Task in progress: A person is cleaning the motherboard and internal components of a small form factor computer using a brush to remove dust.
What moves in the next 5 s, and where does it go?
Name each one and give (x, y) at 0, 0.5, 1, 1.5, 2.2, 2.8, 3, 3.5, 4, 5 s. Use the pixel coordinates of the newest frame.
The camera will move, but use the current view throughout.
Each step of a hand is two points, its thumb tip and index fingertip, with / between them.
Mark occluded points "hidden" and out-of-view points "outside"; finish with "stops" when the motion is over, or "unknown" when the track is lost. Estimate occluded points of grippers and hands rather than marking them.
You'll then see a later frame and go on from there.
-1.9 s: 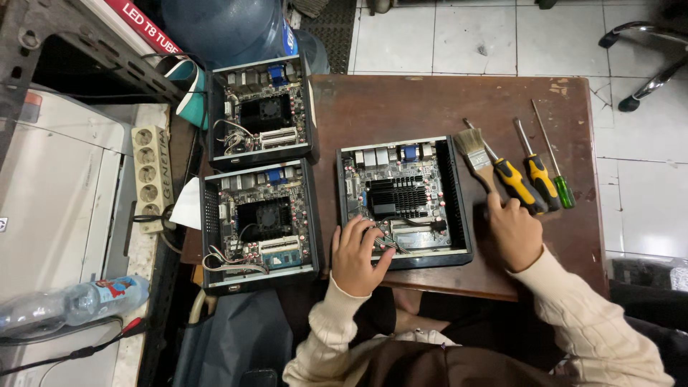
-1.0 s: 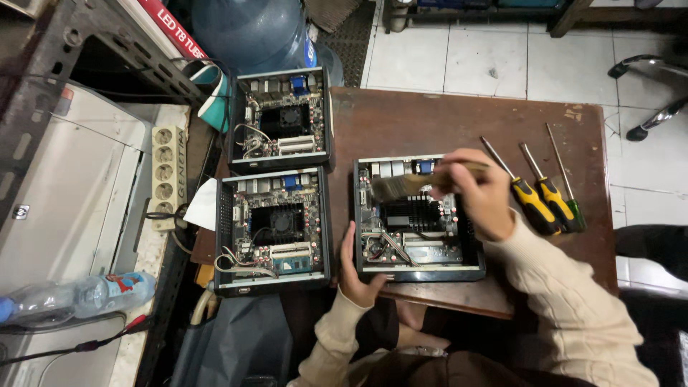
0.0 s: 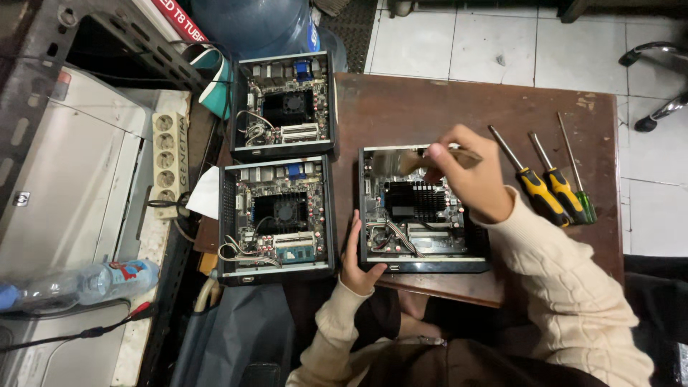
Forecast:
wooden-handled paintbrush: (421, 160) (399, 187) (398, 192) (413, 225) (445, 207) (473, 219) (446, 231) (471, 191) (452, 183) (482, 178)
left hand: (387, 267)/(358, 220) (387, 267)/(358, 220) (390, 267)/(348, 220) (390, 267)/(350, 220) (389, 265)/(351, 222) (390, 263)/(353, 222) (389, 263)/(353, 221) (388, 263)/(352, 221) (388, 264)/(353, 221) (407, 275)/(374, 263)
right hand: (428, 146)/(434, 158) (416, 167)/(412, 171) (402, 176)/(404, 193) (426, 218)/(427, 223) (453, 220)/(447, 208) (467, 231)/(458, 222) (449, 236)/(444, 238) (474, 187)/(472, 183) (455, 188)/(448, 181) (473, 166)/(470, 162)

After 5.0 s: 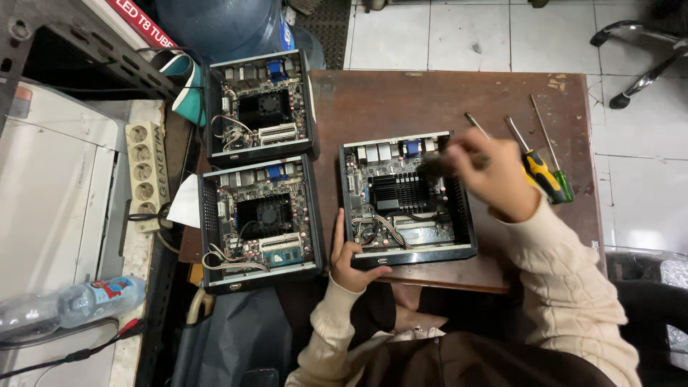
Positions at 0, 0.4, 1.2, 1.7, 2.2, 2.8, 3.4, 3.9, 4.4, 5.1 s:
wooden-handled paintbrush: (451, 163) (456, 152) (468, 182) (467, 209) (468, 165) (398, 222) (473, 165) stops
left hand: (392, 267)/(359, 259) (393, 267)/(359, 258) (394, 268)/(361, 256) (395, 267)/(361, 258) (392, 265)/(359, 256) (395, 269)/(362, 258) (279, 294)/(260, 274) unknown
right hand: (448, 153)/(444, 150) (455, 141)/(454, 131) (443, 186)/(447, 176) (438, 223)/(441, 219) (471, 178)/(463, 176) (410, 218)/(402, 207) (445, 210)/(445, 187) outside (427, 35)/(423, 51) (359, 229)/(358, 229)

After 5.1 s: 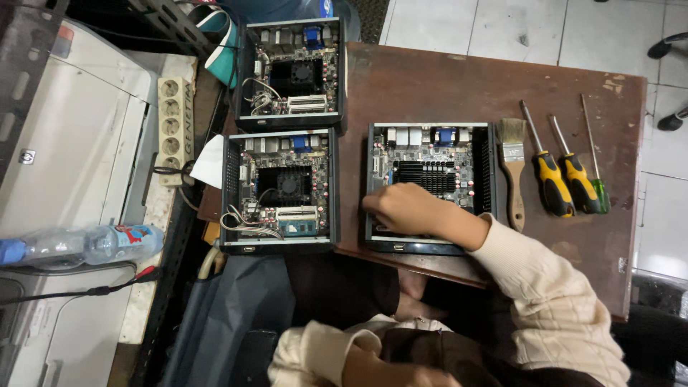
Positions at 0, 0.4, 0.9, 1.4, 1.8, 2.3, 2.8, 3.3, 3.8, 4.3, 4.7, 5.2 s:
open mini PC case with finned black heatsink: (431, 188) (431, 188) (431, 188) (435, 185) (435, 163) (419, 163) (421, 165) (425, 185) (438, 202) (435, 203) stops
bundle of thin front-panel wires: (394, 207) (385, 205) (388, 208) (409, 180) (433, 147) stops
right hand: (378, 211)/(378, 210) (387, 197)/(379, 192) (388, 215)/(386, 212) (391, 222)/(392, 218) (411, 150)/(411, 142) (483, 164)/(481, 156) (485, 223)/(481, 225) (453, 281)/(453, 264) (448, 226)/(444, 217) (408, 195)/(406, 194) (462, 136)/(457, 128) (435, 155)/(430, 146)

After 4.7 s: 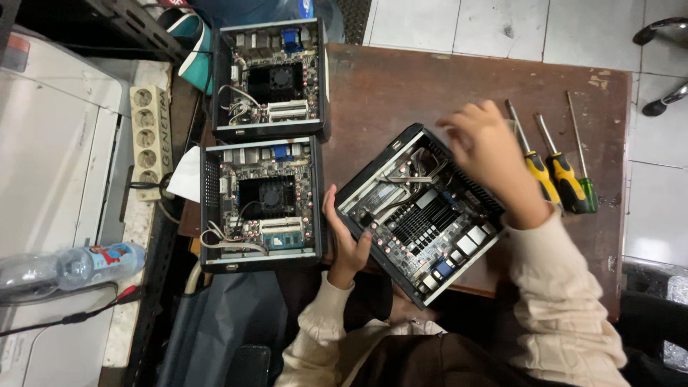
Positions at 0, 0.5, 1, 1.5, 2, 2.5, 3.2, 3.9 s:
red and yellow power cable with white Molex plug: hidden hidden hidden hidden hidden (413, 169) (453, 151) (530, 117)
left hand: (370, 233)/(331, 191) (369, 234)/(335, 192) (366, 234)/(333, 192) (366, 237)/(335, 194) (386, 212)/(386, 180) (405, 154)/(390, 143) (402, 153)/(391, 150) (408, 155)/(401, 129)
right hand: (447, 143)/(442, 134) (421, 161)/(415, 152) (418, 155)/(422, 154) (424, 160)/(421, 158) (420, 156)/(420, 151) (417, 157)/(425, 160) (442, 105)/(453, 126) (538, 65)/(547, 83)

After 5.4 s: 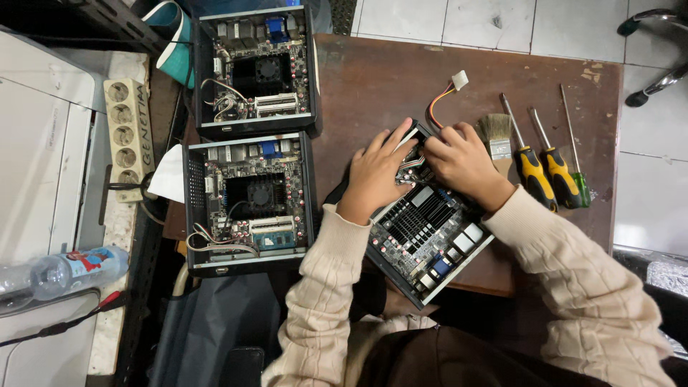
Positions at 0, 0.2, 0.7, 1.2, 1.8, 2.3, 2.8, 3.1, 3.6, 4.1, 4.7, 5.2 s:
bundle of thin front-panel wires: (414, 163) (412, 162) (410, 162) (409, 167) (405, 170) (426, 153) (406, 101) (429, 116) (417, 115) (420, 122) (431, 123) (439, 133)
left hand: (410, 190)/(415, 143) (409, 191)/(417, 132) (408, 190)/(417, 129) (387, 176)/(416, 130) (389, 172)/(416, 131) (421, 183)/(422, 139) (386, 136)/(401, 117) (407, 152)/(429, 134) (401, 162)/(414, 132) (399, 163)/(414, 130) (398, 163)/(408, 124) (405, 178)/(416, 150)
right hand: (428, 151)/(434, 158) (428, 152)/(435, 161) (432, 154)/(438, 161) (430, 161)/(432, 166) (429, 159)/(433, 167) (448, 133)/(449, 125) (441, 149)/(435, 141) (444, 162)/(436, 155) (442, 159)/(444, 156) (442, 155)/(443, 154) (444, 162)/(446, 159) (440, 166)/(442, 155)

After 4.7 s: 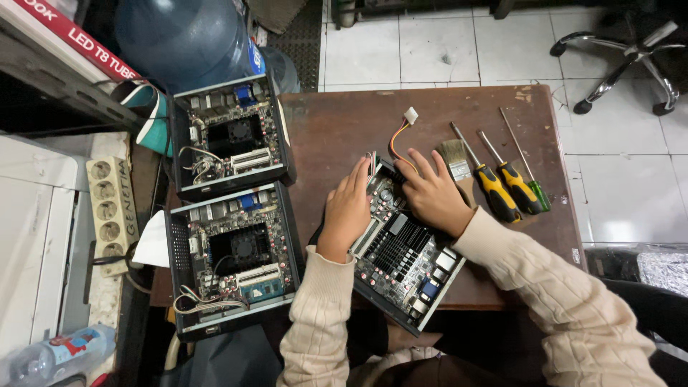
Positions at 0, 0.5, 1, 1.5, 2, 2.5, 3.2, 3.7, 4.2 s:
bundle of thin front-panel wires: (373, 162) (383, 170) (383, 172) (384, 174) (384, 175) (382, 163) (375, 166) (384, 173) (381, 177)
left hand: (368, 198)/(370, 162) (377, 210)/(383, 184) (379, 212)/(382, 200) (378, 213)/(383, 200) (378, 212)/(383, 200) (384, 189)/(377, 191) (377, 187)/(389, 179) (384, 193)/(393, 187) (381, 190)/(392, 188)
right hand: (409, 190)/(410, 187) (406, 195)/(407, 185) (405, 195)/(411, 190) (406, 192)/(408, 188) (405, 178)/(413, 183) (437, 162)/(425, 164) (421, 165)/(417, 166) (402, 185)/(397, 170) (421, 182)/(419, 179)

